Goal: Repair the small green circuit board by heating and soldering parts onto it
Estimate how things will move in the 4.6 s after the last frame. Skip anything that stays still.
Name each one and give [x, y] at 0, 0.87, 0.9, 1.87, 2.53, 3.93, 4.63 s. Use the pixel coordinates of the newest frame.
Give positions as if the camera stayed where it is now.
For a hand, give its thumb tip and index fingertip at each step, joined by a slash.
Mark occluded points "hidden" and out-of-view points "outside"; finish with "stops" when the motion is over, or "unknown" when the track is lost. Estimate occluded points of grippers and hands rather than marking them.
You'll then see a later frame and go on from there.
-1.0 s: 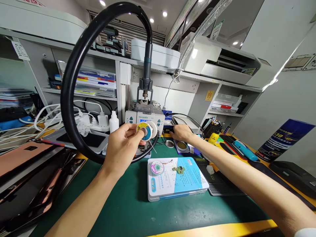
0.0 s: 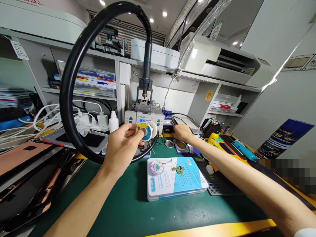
white spool of solder wire: [147, 130] [146, 130] [146, 130] [170, 139] hidden [178, 146] [179, 146]
grey-handled soldering iron: [170, 115] [172, 113] [172, 112] [245, 139] [222, 150] [217, 151] [217, 151]
left hand: [147, 129]/[142, 129] [148, 128]/[144, 129] [148, 128]/[144, 129] [172, 138]/[165, 136] unknown

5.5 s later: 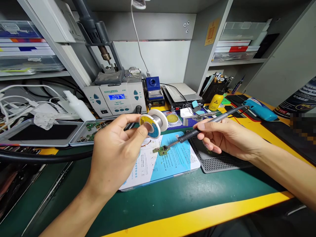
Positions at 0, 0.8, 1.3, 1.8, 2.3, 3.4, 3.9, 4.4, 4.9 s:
white spool of solder wire: [154, 124] [150, 124] [149, 123] [143, 123] [145, 129] hidden [147, 130] stops
grey-handled soldering iron: [207, 125] [214, 121] [220, 120] [222, 121] [220, 122] [217, 118] [214, 122] [212, 124] [211, 125]
left hand: [151, 124]/[147, 121] [149, 126]/[142, 123] [149, 126]/[143, 123] [141, 128]/[137, 123] [140, 132]/[139, 126] unknown
right hand: [196, 127]/[197, 130] [200, 125]/[199, 129] [202, 125]/[202, 130] [205, 125]/[205, 131] [205, 124]/[205, 128] [200, 124]/[201, 128] [197, 128]/[198, 132] [193, 131]/[194, 134] [192, 130]/[193, 133]

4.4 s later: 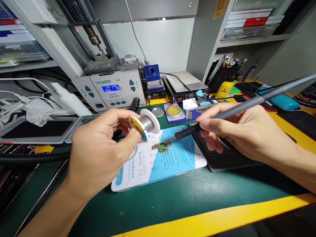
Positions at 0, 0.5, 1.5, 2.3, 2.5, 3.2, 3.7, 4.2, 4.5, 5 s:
left hand: [138, 127]/[140, 120] [137, 127]/[140, 120] [138, 126]/[141, 121] [140, 128]/[141, 123] [141, 128]/[142, 123] [143, 128]/[143, 123] stops
right hand: [199, 124]/[200, 127] [197, 123]/[198, 127] [196, 123]/[200, 130] [194, 122]/[199, 131] [194, 121]/[200, 132] [192, 122]/[201, 133] stops

